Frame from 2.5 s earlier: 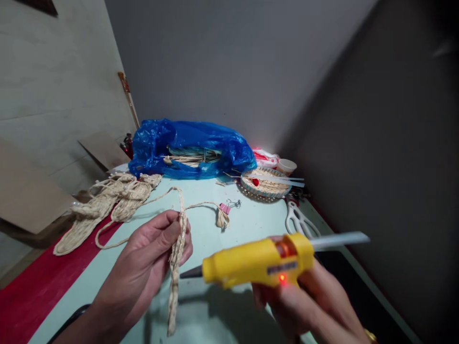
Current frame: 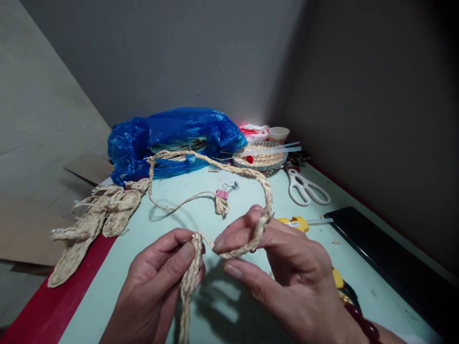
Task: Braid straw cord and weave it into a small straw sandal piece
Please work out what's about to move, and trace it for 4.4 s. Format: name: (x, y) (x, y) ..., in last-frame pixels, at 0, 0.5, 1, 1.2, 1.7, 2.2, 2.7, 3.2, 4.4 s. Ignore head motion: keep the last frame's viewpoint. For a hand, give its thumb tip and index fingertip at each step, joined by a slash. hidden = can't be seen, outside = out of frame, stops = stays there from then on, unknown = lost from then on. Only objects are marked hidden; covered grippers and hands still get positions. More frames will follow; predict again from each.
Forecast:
braided straw cord piece: (191, 272) (187, 271) (188, 272) (187, 272) (186, 271) (187, 270) (188, 268) (187, 264) (204, 267)
left hand: (208, 243)/(199, 240) (205, 241)/(195, 236) (204, 240)/(194, 238) (203, 240)/(192, 238) (196, 234)/(192, 235) (198, 234)/(193, 236) (194, 233)/(192, 240) (196, 228)/(195, 235) (219, 260)/(201, 250)
right hand: (220, 257)/(219, 254) (214, 271)/(196, 273) (207, 290)/(191, 275) (213, 294)/(195, 274) (205, 300)/(191, 268) (208, 289)/(192, 276) (207, 298)/(188, 288) (211, 302)/(189, 278) (217, 256)/(214, 244)

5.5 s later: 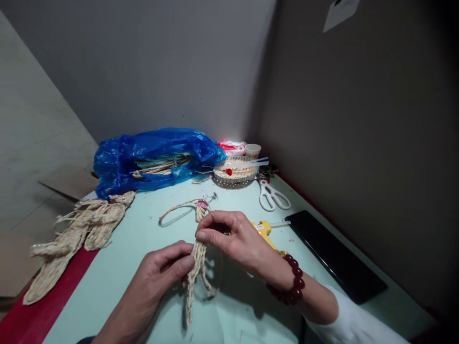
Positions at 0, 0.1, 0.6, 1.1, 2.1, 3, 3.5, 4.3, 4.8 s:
braided straw cord piece: (197, 260) (197, 261) (197, 263) (176, 250) (141, 237) (168, 241) (177, 241) (181, 243) (188, 253)
left hand: (201, 253)/(206, 251) (201, 253)/(206, 253) (201, 257)/(208, 255) (179, 241)/(187, 231) (140, 229)/(138, 220) (166, 239)/(160, 241) (173, 241)/(178, 238) (179, 239)/(180, 241) (188, 245)/(192, 251)
right hand: (198, 232)/(199, 242) (195, 234)/(190, 237) (193, 238)/(189, 248) (227, 189)/(239, 214) (181, 259)/(181, 254) (194, 230)/(191, 236) (192, 231)/(193, 235) (205, 219)/(198, 227) (203, 223)/(207, 239)

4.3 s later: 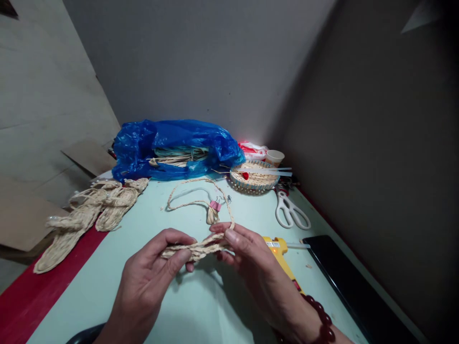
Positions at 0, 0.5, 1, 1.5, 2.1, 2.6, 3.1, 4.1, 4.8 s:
braided straw cord piece: (196, 250) (203, 263) (198, 259) (195, 270) (199, 257) (197, 250) (198, 256) (195, 260) (197, 263)
left hand: (195, 245)/(195, 246) (204, 253)/(205, 260) (197, 252)/(200, 256) (200, 248)/(199, 256) (199, 246)/(202, 250) (192, 239)/(194, 243) (192, 244)/(195, 246) (192, 250)/(191, 251) (196, 252)/(193, 253)
right hand: (227, 229)/(216, 235) (224, 233)/(226, 252) (202, 258)/(203, 258) (198, 257)/(201, 268) (208, 249)/(204, 256) (206, 256)/(208, 249) (208, 258)/(205, 264) (206, 267)/(206, 285) (208, 275)/(198, 288)

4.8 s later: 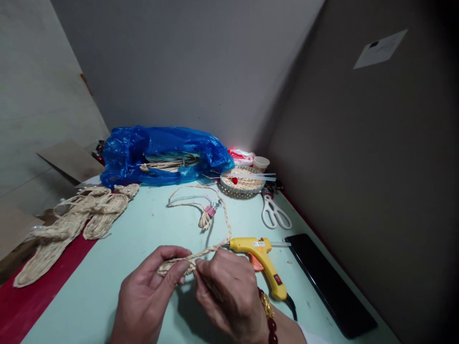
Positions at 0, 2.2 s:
braided straw cord piece: (189, 265) (181, 250)
left hand: (189, 254)/(185, 256) (168, 244)/(166, 239)
right hand: (199, 274)/(191, 286) (265, 275)/(269, 275)

